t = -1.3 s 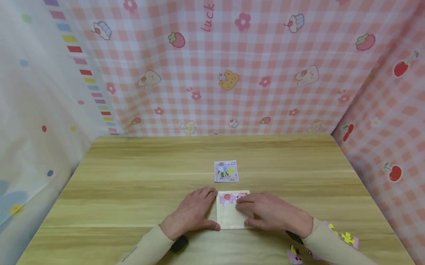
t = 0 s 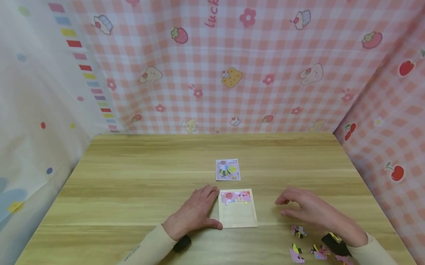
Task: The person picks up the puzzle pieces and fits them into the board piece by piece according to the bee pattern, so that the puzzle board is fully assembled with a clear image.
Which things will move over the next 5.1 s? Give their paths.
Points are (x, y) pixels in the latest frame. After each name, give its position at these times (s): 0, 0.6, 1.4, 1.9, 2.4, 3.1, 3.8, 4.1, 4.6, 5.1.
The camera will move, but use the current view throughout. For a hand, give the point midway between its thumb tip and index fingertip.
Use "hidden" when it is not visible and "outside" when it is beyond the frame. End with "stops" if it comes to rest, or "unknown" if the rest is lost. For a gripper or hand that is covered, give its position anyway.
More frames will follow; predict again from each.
pink puzzle piece with striped bee tail: (299, 231) (299, 231) (296, 229) (293, 225) (282, 215) (265, 206) (248, 200) (242, 201) (232, 204) (228, 206)
right hand: (274, 206) (286, 220) (288, 225) (285, 218) (277, 209) (263, 201) (248, 194) (241, 194) (232, 196) (225, 197)

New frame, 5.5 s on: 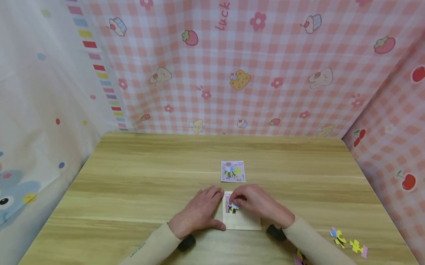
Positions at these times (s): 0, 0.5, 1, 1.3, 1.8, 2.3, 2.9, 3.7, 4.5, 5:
left hand: (224, 206) (224, 206) (224, 206) (224, 206) (224, 206) (224, 206) (224, 206) (224, 216) (222, 215) (221, 213)
right hand: (231, 199) (235, 200) (236, 216) (236, 218) (235, 218) (235, 218) (235, 218) (236, 214) stops

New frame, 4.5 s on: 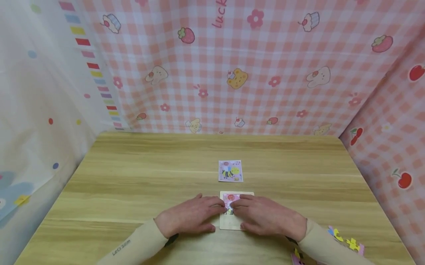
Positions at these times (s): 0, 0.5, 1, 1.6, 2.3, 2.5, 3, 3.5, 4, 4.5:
right hand: (235, 214) (236, 215) (236, 216) (236, 214) (236, 213) (236, 213) (255, 202) (282, 200) (307, 201) (324, 210)

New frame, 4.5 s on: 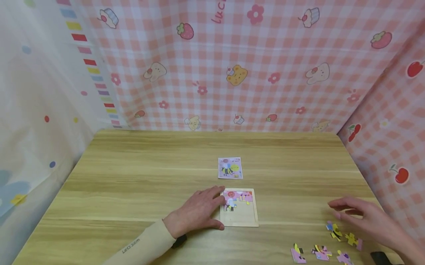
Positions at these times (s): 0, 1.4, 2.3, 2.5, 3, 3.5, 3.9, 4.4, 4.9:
puzzle piece with blue wing and yellow-black stripes: (334, 230) (335, 226) (333, 222) (329, 219) (312, 213) (287, 211) (269, 204) (253, 203) (242, 205)
right hand: (323, 206) (324, 223) (322, 215) (320, 212) (306, 206) (282, 203) (266, 196) (250, 195) (241, 196)

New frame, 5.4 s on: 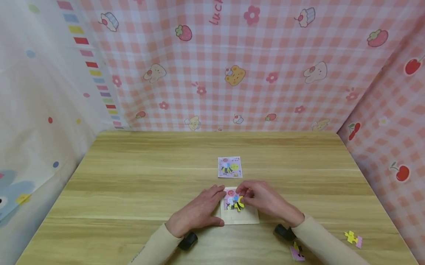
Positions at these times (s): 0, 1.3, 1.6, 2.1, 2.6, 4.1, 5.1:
right hand: (238, 194) (243, 202) (242, 209) (243, 214) (241, 214) (253, 203) (282, 214)

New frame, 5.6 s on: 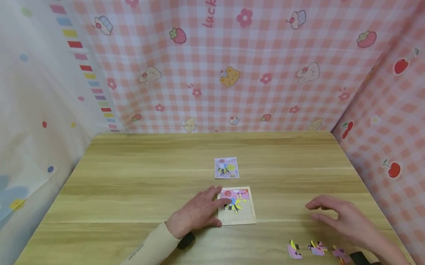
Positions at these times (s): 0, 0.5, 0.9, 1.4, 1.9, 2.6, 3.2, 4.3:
yellow bee-face puzzle piece with pink edge: (347, 235) (347, 235) (347, 235) (347, 235) (349, 233) (341, 222) (327, 211) (297, 199)
right hand: (304, 209) (334, 210) (346, 222) (347, 233) (347, 232) (339, 218) (326, 205) (297, 195)

